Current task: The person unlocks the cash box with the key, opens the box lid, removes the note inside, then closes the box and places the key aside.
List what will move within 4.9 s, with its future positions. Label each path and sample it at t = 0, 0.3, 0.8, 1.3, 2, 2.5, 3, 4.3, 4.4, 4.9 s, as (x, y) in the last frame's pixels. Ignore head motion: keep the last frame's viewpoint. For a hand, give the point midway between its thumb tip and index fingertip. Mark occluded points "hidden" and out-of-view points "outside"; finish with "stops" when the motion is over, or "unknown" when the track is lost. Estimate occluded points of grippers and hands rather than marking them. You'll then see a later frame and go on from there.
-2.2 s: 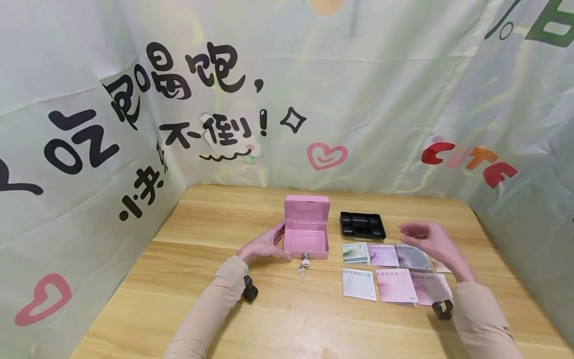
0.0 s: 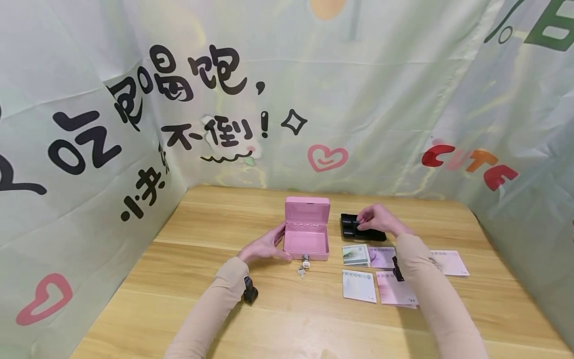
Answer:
black plastic coin tray: (362, 227) (362, 227) (363, 227) (363, 227) (363, 225) (360, 229) (348, 234) (312, 237) (310, 237) (307, 238)
right hand: (364, 227) (362, 228) (362, 231) (364, 230) (362, 228) (360, 233) (348, 238) (311, 240) (310, 239) (306, 241)

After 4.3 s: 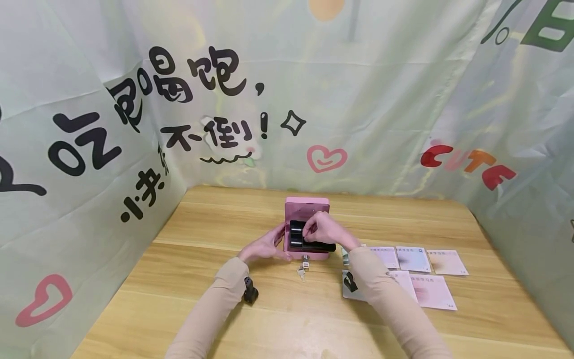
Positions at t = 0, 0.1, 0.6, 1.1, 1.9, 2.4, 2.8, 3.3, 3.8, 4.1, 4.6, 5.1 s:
left hand: (295, 240) (296, 240) (295, 241) (295, 240) (295, 240) (292, 239) (294, 227) (292, 212) (293, 212) (292, 214) (291, 221) (293, 229)
right hand: (311, 240) (310, 240) (306, 241) (305, 241) (303, 241) (305, 224) (318, 213) (335, 208) (330, 210) (331, 213) (333, 222) (333, 231)

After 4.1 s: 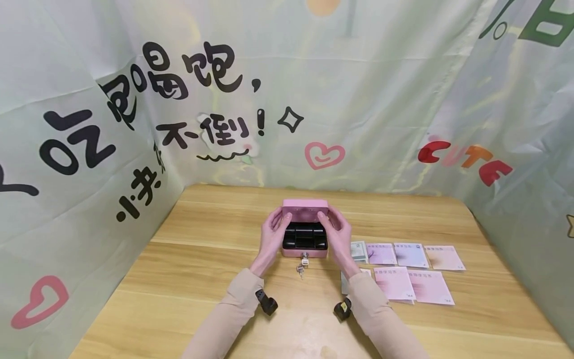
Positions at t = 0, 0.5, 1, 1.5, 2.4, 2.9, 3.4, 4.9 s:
left hand: (290, 212) (289, 218) (291, 227) (292, 235) (290, 240) (292, 232) stops
right hand: (329, 210) (331, 219) (332, 228) (331, 235) (331, 240) (331, 240) (330, 240) (310, 263)

